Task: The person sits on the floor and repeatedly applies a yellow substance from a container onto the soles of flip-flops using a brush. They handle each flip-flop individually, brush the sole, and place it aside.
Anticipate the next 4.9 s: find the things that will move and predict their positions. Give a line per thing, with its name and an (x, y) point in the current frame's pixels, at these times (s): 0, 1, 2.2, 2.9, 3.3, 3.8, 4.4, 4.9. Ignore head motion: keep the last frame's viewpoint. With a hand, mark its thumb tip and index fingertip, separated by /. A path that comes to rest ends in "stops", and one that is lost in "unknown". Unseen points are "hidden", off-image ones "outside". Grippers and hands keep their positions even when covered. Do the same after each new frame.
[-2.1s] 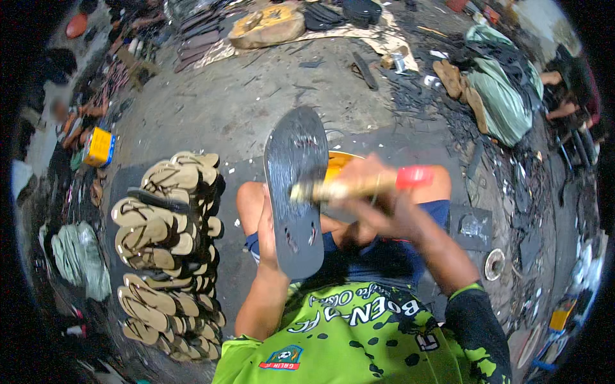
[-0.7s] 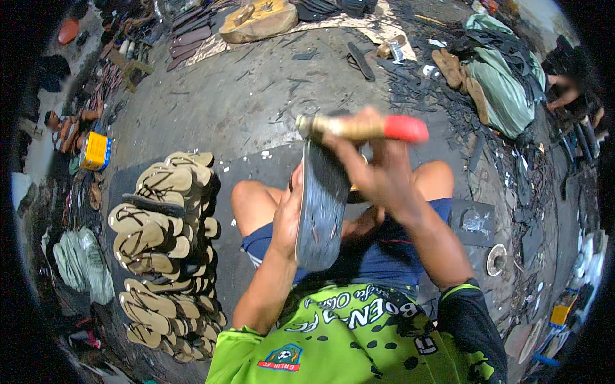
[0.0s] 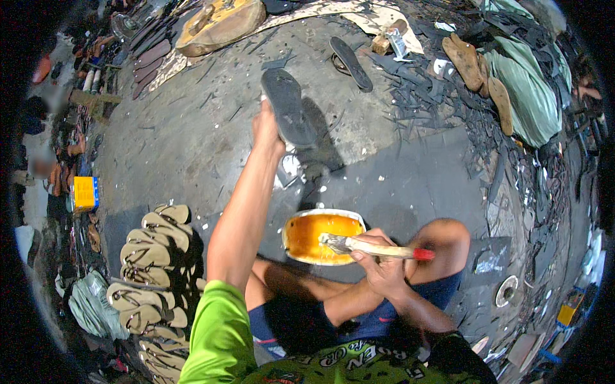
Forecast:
paintbrush with red-tipped handle: (375, 249) (333, 226) (435, 250) outside (382, 369) (408, 330) outside outside
tan flip-flop with black sole: (288, 108) (320, 71) stops
tan flip-flop with black sole: hidden (137, 321) (227, 305) (277, 354) outside outside (248, 365) (273, 371)
left hand: (264, 96)/(283, 97) (130, 307)/(118, 317) (247, 296)/(228, 281) (251, 336)/(277, 325) (234, 362)/(261, 352) (232, 375)/(247, 361) (222, 335)/(243, 339) (236, 340)/(268, 344)
right hand: (352, 254)/(353, 243) (333, 235)/(336, 219) (453, 255)/(414, 218) outside (335, 379)/(337, 355) (352, 339)/(363, 322) outside outside

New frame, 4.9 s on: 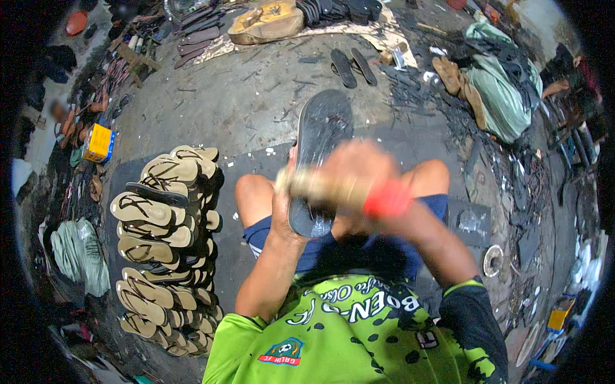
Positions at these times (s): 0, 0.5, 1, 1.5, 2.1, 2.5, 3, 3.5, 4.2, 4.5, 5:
paintbrush with red-tipped handle: (341, 190) (351, 263) (371, 155) (343, 164) (385, 174) (343, 168) (369, 166) (355, 173) (380, 138) (362, 131) (386, 114)
tan flip-flop with black sole: (320, 161) (311, 158) (302, 156) (319, 115) (325, 70) stops
tan flip-flop with black sole: (158, 195) (158, 195) (158, 195) (158, 195) (158, 195) (157, 192) (157, 189) (192, 194) (261, 193) (303, 191) (316, 197)
left hand: (288, 155)/(320, 141) (279, 155)/(313, 136) (266, 164)/(296, 151) (295, 117)/(315, 109) (316, 66)/(320, 71) (258, 95)/(254, 96) (165, 183)/(146, 195) (185, 206)/(185, 200) (267, 208)/(263, 199) (276, 185)/(302, 174) (287, 192)/(312, 178)
right hand: (328, 210)/(321, 191) (325, 257)/(314, 246) (343, 173)/(337, 160) (332, 161)/(323, 145) (368, 178)/(368, 175) (346, 167)/(346, 159) (361, 172)/(363, 169) (350, 176)/(360, 178) (372, 138)/(362, 138) (346, 136)/(341, 130) (357, 127)/(362, 115)

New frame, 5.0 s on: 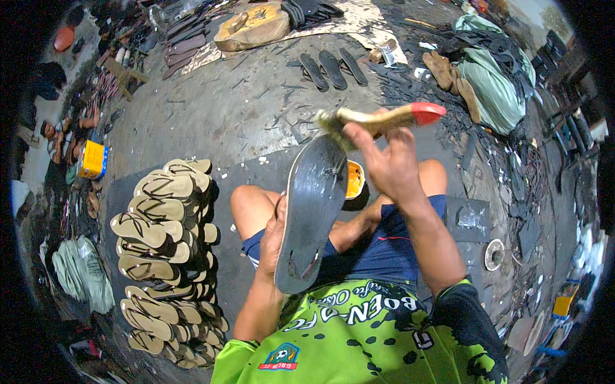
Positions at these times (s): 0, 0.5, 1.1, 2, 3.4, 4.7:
paintbrush with red-tipped handle: (379, 121) (378, 183) (345, 267) (360, 243) (394, 172) (350, 183)
tan flip-flop with black sole: (310, 211) (285, 194) (270, 179) (295, 170) (284, 89) (293, 75)
left hand: (281, 207)/(305, 191) (250, 201)/(280, 185) (236, 187)/(270, 176) (265, 157)/(300, 154) (270, 84)/(279, 88) (159, 186)/(146, 194)
right hand: (348, 137)/(353, 123) (352, 189)/(355, 181) (322, 268)/(319, 261) (327, 238)/(318, 221) (376, 182)/(376, 171) (346, 186)/(352, 182)

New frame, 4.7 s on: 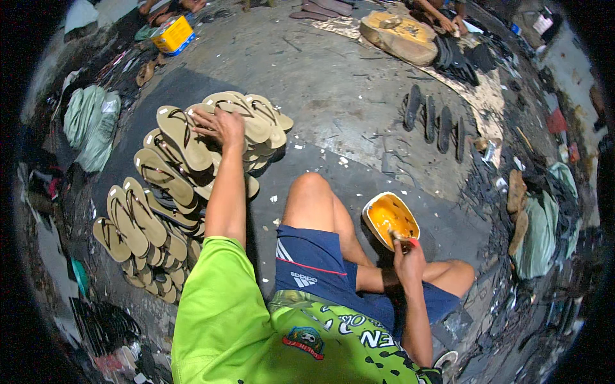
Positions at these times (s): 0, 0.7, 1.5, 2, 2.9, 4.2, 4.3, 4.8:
paintbrush with red-tipped handle: (404, 240) (413, 249) (432, 269) (478, 242) (419, 327) (494, 228) (508, 240) (441, 270)
tan flip-flop with black sole: (213, 130) (321, 219) (396, 243) (404, 246) (408, 210) (404, 274) (402, 271) (376, 140)
left hand: (232, 112)/(213, 110) (308, 235)/(308, 212) (372, 225)/(396, 222) (353, 257)/(380, 222) (365, 183)/(404, 197) (386, 253)/(408, 241) (375, 247)/(405, 238) (357, 122)/(377, 129)
right hand: (400, 241)/(405, 240) (409, 244)/(404, 249) (414, 267)/(421, 260) (460, 236)/(463, 224) (396, 310)/(403, 300) (470, 229)/(480, 219) (478, 232)/(483, 220) (415, 266)/(426, 253)

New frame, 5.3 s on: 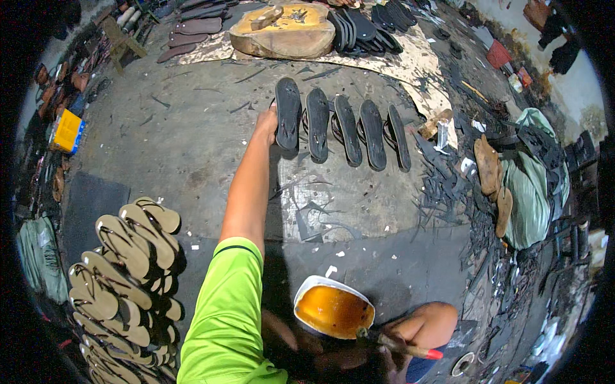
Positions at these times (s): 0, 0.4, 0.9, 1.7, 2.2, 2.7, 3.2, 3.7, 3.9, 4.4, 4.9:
paintbrush with red-tipped handle: (398, 345) (348, 307) (357, 330) (383, 333) outside outside outside outside outside outside outside
tan flip-flop with black sole: hidden hidden (123, 239) (217, 327) outside outside outside outside outside outside outside
left hand: (276, 105)/(285, 111) (245, 140)/(241, 139) (139, 224)/(128, 225) (234, 337)/(227, 318) outside outside outside outside outside outside outside
right hand: (378, 346)/(382, 334) (355, 303)/(369, 287) (351, 335)/(355, 327) (371, 341)/(362, 331) outside outside outside outside outside outside outside

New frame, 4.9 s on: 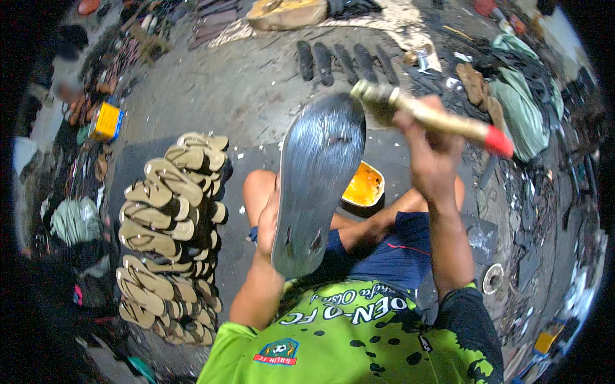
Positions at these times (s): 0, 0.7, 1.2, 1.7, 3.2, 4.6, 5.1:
paintbrush with red-tipped handle: (430, 116) (395, 191) (365, 192) (370, 175) (443, 81) (430, 134) (369, 232)
tan flip-flop with black sole: (317, 184) (275, 66) (282, 61) stops
tan flip-flop with black sole: hidden hidden hidden (184, 164) (277, 206) (303, 191) (295, 155)
left hand: (284, 177)/(318, 160) (266, 65)/(273, 72) (260, 81)/(256, 82) (201, 141)/(197, 146) (278, 207)/(287, 190) (268, 203)/(290, 182) (256, 162)/(292, 157)
right hand: (389, 126)/(388, 112) (379, 197)/(381, 187) (371, 190)/(378, 168) (363, 180)/(370, 170) (442, 76)/(418, 64) (380, 140)/(383, 126) (340, 231)/(329, 221)

